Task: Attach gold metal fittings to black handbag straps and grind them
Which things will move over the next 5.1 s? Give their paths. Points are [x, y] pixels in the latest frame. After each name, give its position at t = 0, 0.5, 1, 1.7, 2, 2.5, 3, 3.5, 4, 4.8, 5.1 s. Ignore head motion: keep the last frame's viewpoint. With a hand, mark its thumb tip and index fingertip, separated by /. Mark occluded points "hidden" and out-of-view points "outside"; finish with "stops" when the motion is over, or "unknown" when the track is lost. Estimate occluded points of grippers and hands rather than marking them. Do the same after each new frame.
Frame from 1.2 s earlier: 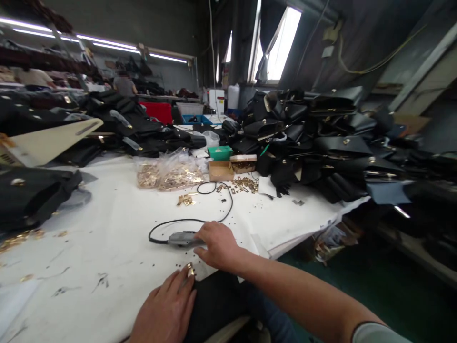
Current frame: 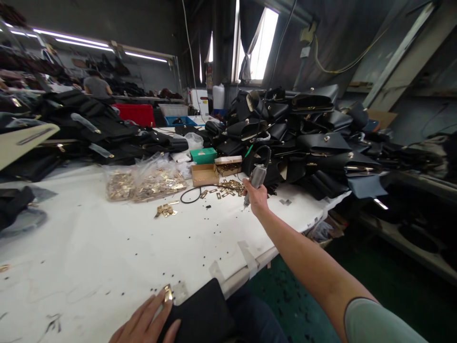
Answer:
gray corded electric screwdriver: [256, 183] [255, 182] [256, 182] [190, 250] [183, 252] [184, 253] [186, 252] [185, 253] [187, 253] stops
black handbag with beige lining: hidden hidden [199, 326] outside stops
gold metal strap fitting: hidden hidden [168, 293] [164, 306] stops
right hand: [244, 179]/[247, 185] [244, 180]/[248, 185] [243, 178]/[248, 185] [163, 256]/[173, 263] [152, 264]/[163, 268] [154, 265]/[163, 271] [154, 264]/[164, 270] [154, 263]/[165, 271] [157, 261]/[168, 268] [159, 262]/[169, 273] [160, 263]/[169, 271]

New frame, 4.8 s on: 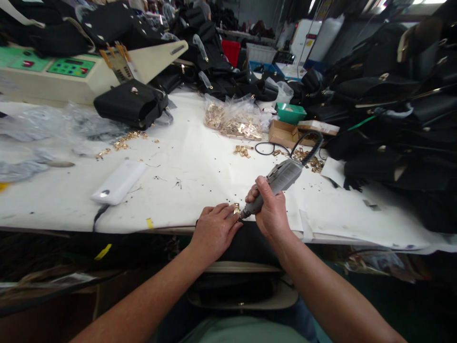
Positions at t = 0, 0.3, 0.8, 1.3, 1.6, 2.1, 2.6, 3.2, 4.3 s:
gray corded electric screwdriver: [273, 186] [274, 187] [272, 187] [275, 185] [273, 174] [262, 174] [238, 175] [274, 173] [266, 189]
right hand: [259, 178]/[259, 191] [259, 179]/[258, 190] [258, 179]/[257, 190] [257, 180]/[256, 187] [252, 170]/[253, 176] [240, 173]/[242, 180] [223, 183]/[230, 189] [247, 171]/[250, 186] [245, 185]/[247, 200]

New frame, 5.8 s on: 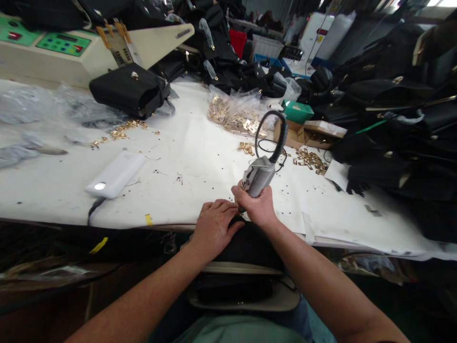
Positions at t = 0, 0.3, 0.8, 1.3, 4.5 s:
gray corded electric screwdriver: [255, 183] [244, 184] [256, 178] [240, 185] [251, 195]
black handbag with beige lining: [246, 266] [245, 265] [246, 269] [250, 245] hidden
black handbag with beige lining: [131, 91] [131, 91] [131, 91] [131, 91] [172, 78]
gold metal strap fitting: hidden hidden [239, 213] [241, 204] hidden
left hand: [243, 224]/[241, 213] [242, 224]/[238, 210] [241, 223]/[239, 217] [240, 223]/[238, 218] [190, 191]/[188, 207]
right hand: [232, 187]/[240, 196] [226, 196]/[236, 201] [240, 181]/[242, 189] [249, 196]/[246, 184] [196, 48]/[184, 37]

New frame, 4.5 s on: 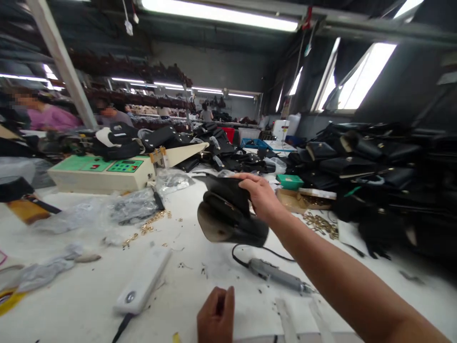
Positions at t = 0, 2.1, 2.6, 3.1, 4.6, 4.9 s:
black handbag with beige lining: [232, 210] outside outside outside outside outside
left hand: [230, 288]/[228, 311] [301, 324]/[293, 330] unknown
right hand: [238, 186]/[230, 180] [344, 262]/[343, 262] unknown

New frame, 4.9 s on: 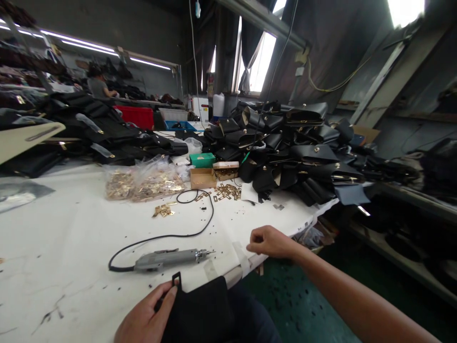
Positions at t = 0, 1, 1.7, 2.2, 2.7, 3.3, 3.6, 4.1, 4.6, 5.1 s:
black handbag with beige lining: [200, 316] hidden [195, 306] [185, 338] outside outside stops
gold metal strap fitting: hidden hidden [163, 212] [170, 217] [182, 280] [174, 289] [175, 287] [174, 282] [175, 284] [178, 280]
right hand: [251, 248]/[254, 251] [172, 214]/[174, 211] [164, 217]/[166, 213] [168, 217]/[168, 219] [181, 274]/[178, 278] [175, 285]/[171, 288] [177, 284]/[168, 286] [177, 282]/[170, 281] [178, 280]/[172, 280] [179, 278]/[175, 277]

